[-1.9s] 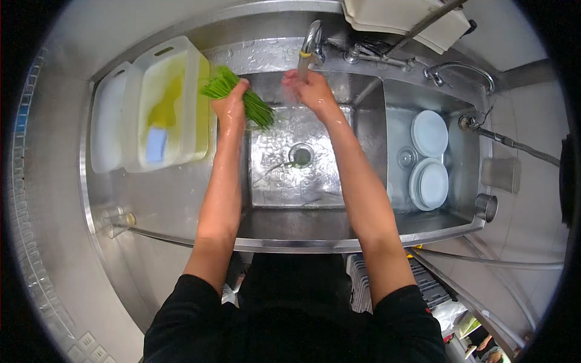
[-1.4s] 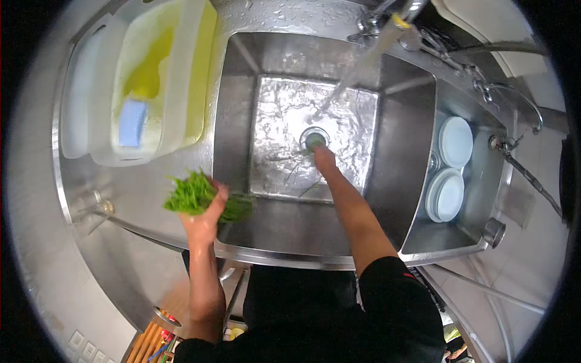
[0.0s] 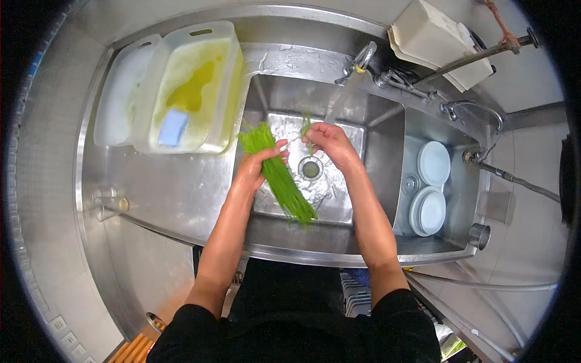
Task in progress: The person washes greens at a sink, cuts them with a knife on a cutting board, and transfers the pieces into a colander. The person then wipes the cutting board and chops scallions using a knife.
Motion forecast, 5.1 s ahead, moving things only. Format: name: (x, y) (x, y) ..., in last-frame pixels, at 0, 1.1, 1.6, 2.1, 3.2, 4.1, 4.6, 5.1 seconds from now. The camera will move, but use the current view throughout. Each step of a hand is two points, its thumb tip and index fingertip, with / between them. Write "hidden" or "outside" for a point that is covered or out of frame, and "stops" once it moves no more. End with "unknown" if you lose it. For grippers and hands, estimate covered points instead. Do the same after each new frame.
bunch of green chives: (277, 174) (234, 198) (230, 202) (241, 194) (236, 190) (236, 190) (213, 195) (245, 194)
left hand: (278, 148)/(277, 140) (237, 193)/(227, 181) (233, 198)/(226, 187) (249, 182)/(244, 178) (240, 184)/(235, 177) (243, 188)/(236, 181) (218, 192)/(209, 181) (257, 187)/(251, 178)
right hand: (308, 133)/(303, 133) (325, 188)/(330, 189) (302, 203)/(304, 202) (290, 169)/(292, 169) (334, 199)/(334, 200) (307, 174)/(311, 176) (305, 158)/(304, 161) (273, 182)/(272, 182)

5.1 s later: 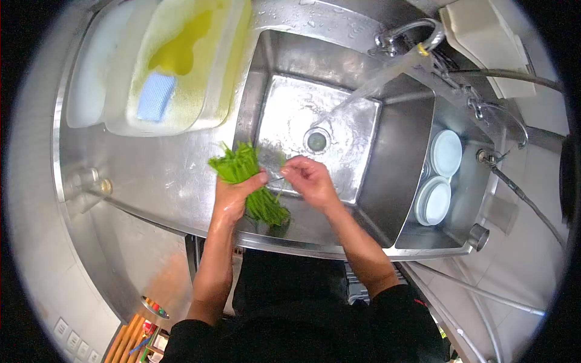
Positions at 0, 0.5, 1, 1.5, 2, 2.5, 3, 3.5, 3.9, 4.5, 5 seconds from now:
bunch of green chives: (250, 185) (253, 174) (235, 192) (241, 198) (298, 176) (315, 172) (249, 184) (226, 198) (198, 221) (197, 229) (226, 237)
left hand: (265, 178)/(256, 164) (256, 160)/(249, 155) (239, 187)/(234, 180) (246, 185)/(239, 175) (303, 147)/(297, 135) (295, 142)/(297, 133) (236, 167)/(226, 157) (213, 192)/(200, 178) (183, 227)/(157, 207) (188, 238)/(161, 223) (224, 235)/(209, 217)
right hand: (284, 171)/(283, 170) (332, 148)/(331, 146) (319, 130)/(318, 129) (338, 105)/(334, 111) (331, 143)/(325, 144) (381, 165)/(376, 146) (352, 187)/(352, 190) (311, 192)/(312, 190) (291, 178)/(289, 178) (279, 193)/(279, 190) (371, 125)/(371, 124)

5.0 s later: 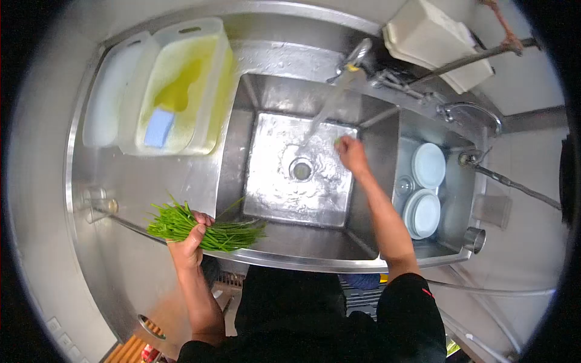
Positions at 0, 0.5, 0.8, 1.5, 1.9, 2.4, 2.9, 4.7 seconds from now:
bunch of green chives: (205, 230) (229, 232) (224, 236) (332, 203) (350, 211) (349, 196) (283, 159) (293, 185)
chrome faucet handle: (335, 77) (340, 66) (343, 59) (353, 77) (353, 77) (353, 77) (353, 77) hidden
left hand: (203, 226)/(194, 213) (235, 228)/(227, 215) (230, 231)/(220, 218) (334, 174)/(334, 163) (361, 189)/(360, 175) (360, 175)/(359, 167) (296, 143)/(293, 132) (308, 178)/(306, 167)
right hand: (337, 145)/(339, 145) (315, 91)/(312, 90) (330, 72)/(329, 68) (348, 183)/(348, 166) (376, 199)/(370, 185) (372, 237)/(397, 205) (376, 310)/(385, 302) (295, 337)/(297, 336)

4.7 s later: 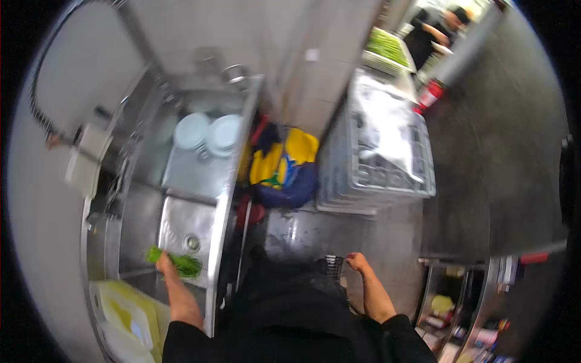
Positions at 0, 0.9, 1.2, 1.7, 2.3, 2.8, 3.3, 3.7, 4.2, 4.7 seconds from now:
bunch of green chives: (174, 262) (426, 174) (460, 139) (459, 114) (444, 70) (421, 42) (396, 19) (372, 10) (346, 4) outside
left hand: (167, 253)/(163, 252) (429, 157)/(419, 136) (460, 123)/(451, 111) (456, 96)/(452, 92) (439, 59)/(434, 53) (416, 34)/(411, 32) (391, 13)/(385, 11) (366, 4)/(361, 3) outside outside
right hand: (346, 260)/(348, 257) (412, 265)/(412, 263) (441, 255)/(440, 254) (451, 231)/(449, 231) (457, 162)/(455, 162) (445, 121)/(444, 123) (427, 65)/(426, 67) (412, 37)/(410, 38) (394, 9)/(392, 8) (365, 11)/(365, 12)

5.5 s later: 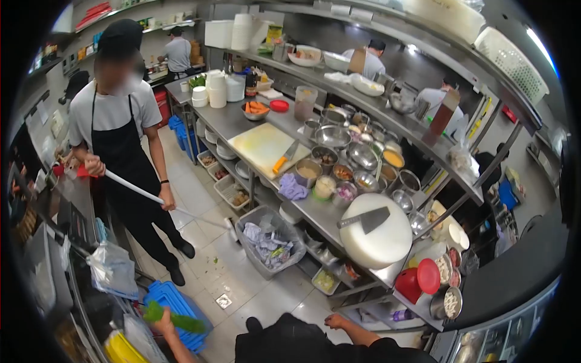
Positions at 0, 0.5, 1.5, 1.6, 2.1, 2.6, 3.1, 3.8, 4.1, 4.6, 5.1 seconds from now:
bunch of green chives: (174, 319) (164, 244) (210, 127) (227, 127) (255, 147) (254, 148) (251, 145) (250, 144) (260, 155) stops
small empty steel bowl: (418, 223) (418, 223) (418, 223) (418, 223) (418, 223) (418, 223) (418, 223) (423, 205) (386, 205) (189, 222) (44, 229)
left hand: (166, 308)/(157, 305) (165, 222)/(160, 217) (228, 116)/(230, 111) (244, 117)/(249, 111) (270, 138)/(275, 136) (271, 150)/(278, 138) (269, 156)/(280, 139) (267, 156)/(280, 141) (270, 153)/(281, 142) (258, 165)/(277, 154) (253, 164)/(271, 156)
right hand: (324, 323)/(324, 321) (295, 304)/(295, 308) (273, 228)/(276, 227) (273, 201)/(276, 200) (272, 154)/(278, 152) (296, 172)/(302, 172) (405, 214)/(410, 218) (423, 213)/(422, 216) (375, 216)/(375, 217) (167, 221)/(165, 221) (53, 232)/(50, 236)

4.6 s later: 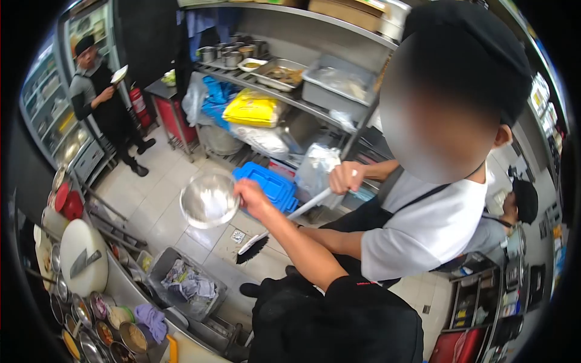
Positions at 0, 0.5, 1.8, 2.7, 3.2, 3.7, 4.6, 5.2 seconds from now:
orange-handled knife: (172, 350) (172, 350) (172, 350) (172, 350) outside outside outside outside
small empty steel bowl: (210, 200) (345, 78) hidden hidden hidden hidden hidden hidden
left hand: (203, 351)/outside (212, 352)/outside outside outside outside outside outside outside
right hand: (233, 188)/(236, 187) (339, 87)/(343, 87) outside (180, 328)/(178, 325) (183, 354)/(177, 357) (178, 362)/(169, 360) outside/(193, 358) outside

